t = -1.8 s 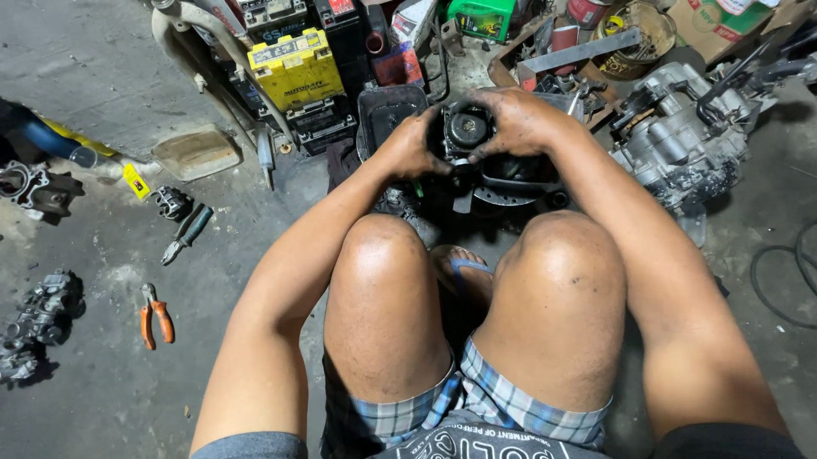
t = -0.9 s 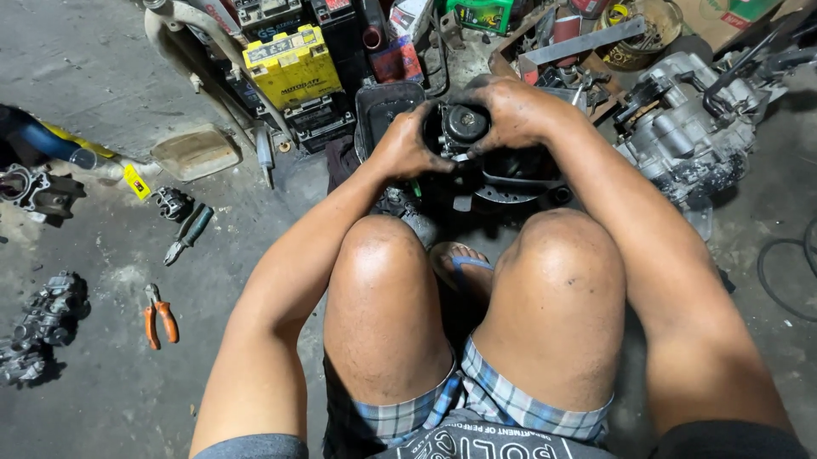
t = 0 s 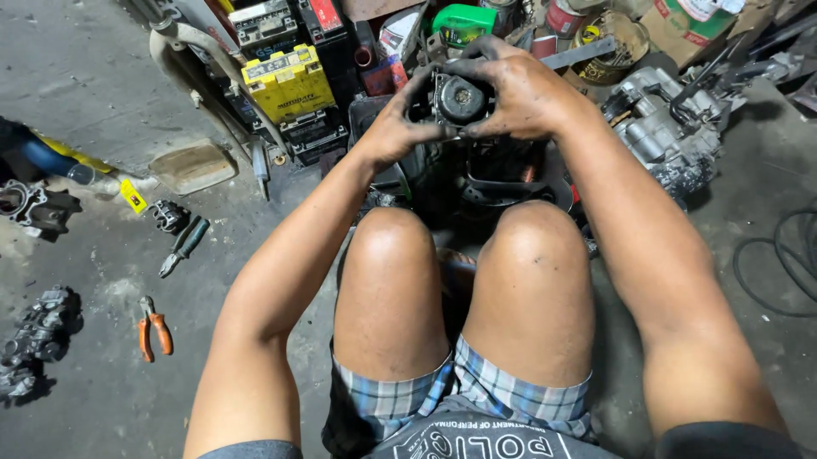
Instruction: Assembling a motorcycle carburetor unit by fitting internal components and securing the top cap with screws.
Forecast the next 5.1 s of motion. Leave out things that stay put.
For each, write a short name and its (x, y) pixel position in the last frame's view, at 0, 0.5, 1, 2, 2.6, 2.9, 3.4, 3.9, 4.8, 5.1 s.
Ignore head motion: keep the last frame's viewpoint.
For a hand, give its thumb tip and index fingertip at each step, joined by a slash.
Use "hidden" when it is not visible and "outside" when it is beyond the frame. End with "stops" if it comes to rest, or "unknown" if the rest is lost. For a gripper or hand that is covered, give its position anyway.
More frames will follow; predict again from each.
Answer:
metal carburetor body: (453, 115) (444, 83) (435, 69) (435, 74) (434, 79) (433, 87) (431, 89) (434, 89) (435, 99) (435, 99)
round black carburetor top cap: (461, 98) (459, 87) (454, 76) (450, 83) (456, 89) (454, 98) (455, 98) (456, 98) (455, 90) (454, 89)
left hand: (441, 133)/(432, 71) (458, 102)/(426, 70) (448, 86)/(428, 61) (452, 98)/(410, 74) (458, 104)/(432, 80) (458, 110)/(436, 87) (458, 112)/(438, 87) (456, 106)/(430, 78) (438, 90)/(413, 90) (434, 84)/(435, 80)
right hand: (472, 133)/(448, 68) (481, 125)/(445, 52) (480, 119)/(440, 24) (461, 132)/(460, 34) (461, 122)/(456, 59) (462, 134)/(451, 71) (463, 134)/(455, 70) (459, 134)/(457, 67) (448, 128)/(462, 49) (452, 129)/(468, 52)

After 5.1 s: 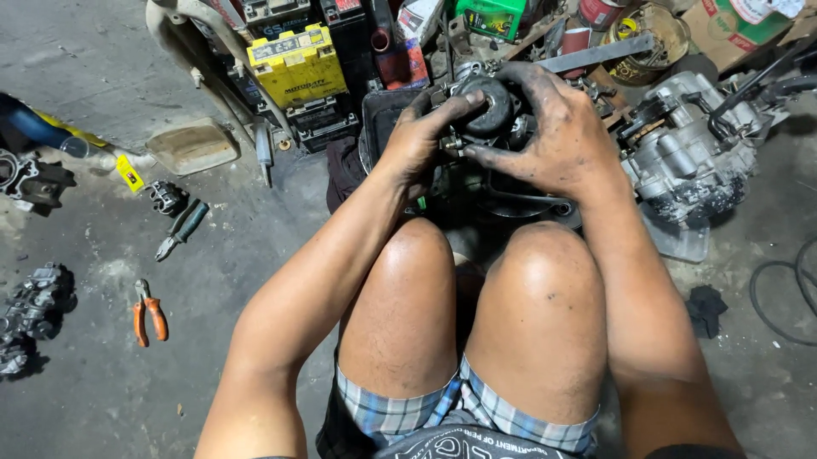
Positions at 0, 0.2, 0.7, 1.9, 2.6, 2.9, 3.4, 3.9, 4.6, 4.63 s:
metal carburetor body: (465, 115) (465, 116) (467, 117) (464, 103) (459, 95) (460, 92) (459, 95) (463, 96) stops
round black carburetor top cap: (486, 106) (488, 98) (505, 75) (494, 92) (488, 88) (489, 90) (481, 98) (484, 101) (476, 103) (476, 104)
left hand: (466, 101)/(465, 90) (455, 88)/(473, 86) (447, 93)/(455, 89) (459, 95)/(446, 80) (461, 93)/(436, 76) (470, 103)/(444, 80) (466, 104)/(436, 85) (470, 109)/(438, 83) (461, 104)/(426, 94) (460, 104)/(426, 93)
right hand: (481, 149)/(507, 69) (471, 147)/(514, 68) (486, 114)/(532, 20) (467, 146)/(485, 72) (491, 132)/(494, 75) (488, 137)/(491, 82) (492, 142)/(494, 71) (500, 146)/(534, 25) (529, 114)/(544, 110) (524, 116)/(545, 116)

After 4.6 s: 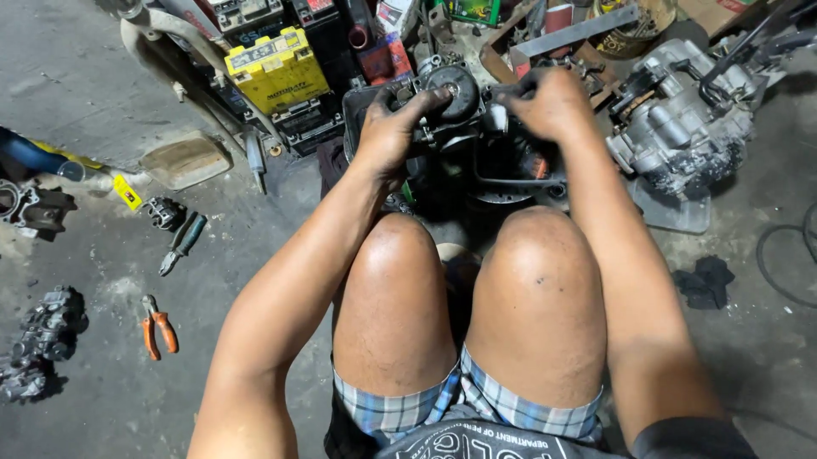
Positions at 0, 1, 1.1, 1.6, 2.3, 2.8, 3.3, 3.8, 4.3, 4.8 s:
left hand: (433, 96)/(402, 87) (442, 97)/(411, 85) (443, 98)/(412, 85) (450, 101)/(409, 88) (442, 104)/(419, 81) (439, 100)/(418, 78) stops
right hand: (505, 102)/(526, 100) (529, 113)/(530, 98) (529, 111)/(530, 95) (534, 105)/(535, 112) (538, 128)/(535, 123) (520, 115)/(511, 94) (527, 105)/(520, 87) (533, 124)/(537, 112) (542, 122)/(536, 125) (514, 120)/(506, 108)

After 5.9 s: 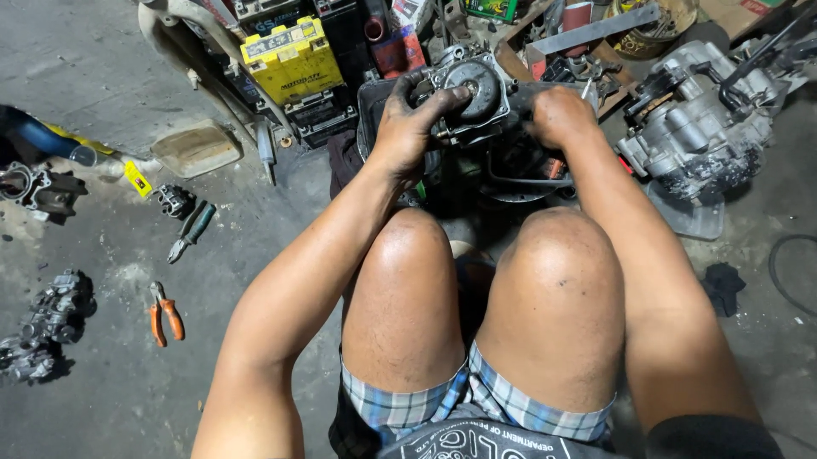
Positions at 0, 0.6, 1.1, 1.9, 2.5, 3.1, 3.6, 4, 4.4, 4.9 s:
metal carburetor body: (457, 89) (455, 91) (453, 92) (473, 99) (471, 94) (464, 87) (457, 92) (454, 98) stops
round black carburetor top cap: (472, 91) (471, 92) (470, 93) (487, 102) (484, 100) (475, 88) (467, 90) (459, 82) stops
left hand: (454, 95)/(433, 72) (453, 98)/(428, 76) (451, 98)/(431, 77) (472, 100)/(443, 87) (473, 99)/(444, 86) (457, 92)/(435, 74) (446, 94)/(438, 73) (437, 88)/(444, 77) stops
right hand: (537, 128)/(547, 120) (527, 126)/(516, 101) (526, 124)/(520, 122) (537, 106)/(540, 117) (548, 121)/(546, 126) (547, 96)/(556, 75) (545, 97)/(556, 74) (574, 73)/(581, 59) (549, 112)/(551, 100) (527, 115)/(537, 99)

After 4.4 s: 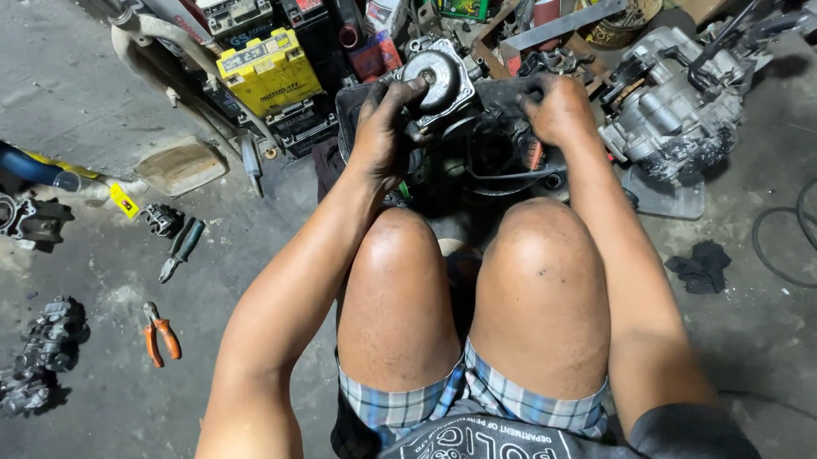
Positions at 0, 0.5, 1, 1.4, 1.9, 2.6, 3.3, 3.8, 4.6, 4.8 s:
metal carburetor body: (428, 97) (431, 98) (429, 99) (429, 97) (429, 97) (431, 88) (442, 92) (446, 92) (440, 85) (428, 82)
round black carburetor top cap: (431, 80) (434, 81) (434, 83) (432, 81) (433, 81) (445, 90) (458, 91) (462, 90) (460, 95) (450, 95)
small metal screw: hidden hidden hidden hidden hidden (497, 39) (484, 23) (484, 23) (466, 29) (470, 39)
left hand: (412, 85)/(413, 79) (413, 87)/(415, 77) (413, 88)/(415, 79) (411, 87)/(414, 75) (412, 87)/(412, 75) (430, 99)/(410, 68) (436, 98)/(423, 78) (440, 100)/(422, 78) (448, 107)/(421, 76) (437, 104)/(407, 71)
right hand: (525, 103)/(527, 92) (504, 107)/(513, 91) (529, 107)/(522, 87) (528, 108)/(533, 90) (500, 136)/(498, 118) (488, 51)/(507, 34) (478, 34)/(491, 15) (480, 32)/(496, 13) (467, 44)/(476, 27) (474, 51)/(484, 30)

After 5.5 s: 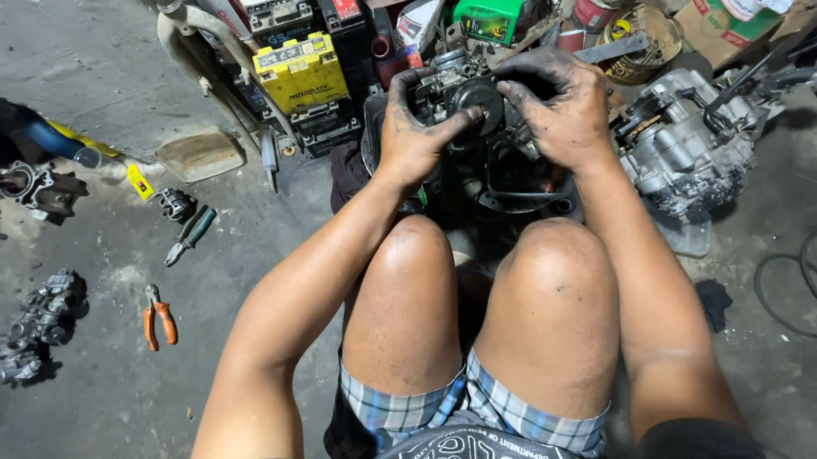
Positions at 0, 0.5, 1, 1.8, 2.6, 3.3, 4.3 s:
left hand: (472, 118)/(429, 75) (473, 113)/(431, 77) (475, 130)/(431, 80) (477, 138)/(431, 82) (472, 127)/(421, 78) (473, 124)/(418, 77) (466, 115)/(419, 78)
right hand: (503, 89)/(501, 70) (507, 88)/(501, 67) (509, 92)/(502, 66) (506, 103)/(499, 82) (504, 92)/(502, 76) (502, 88)/(500, 71) (548, 160)/(582, 131)

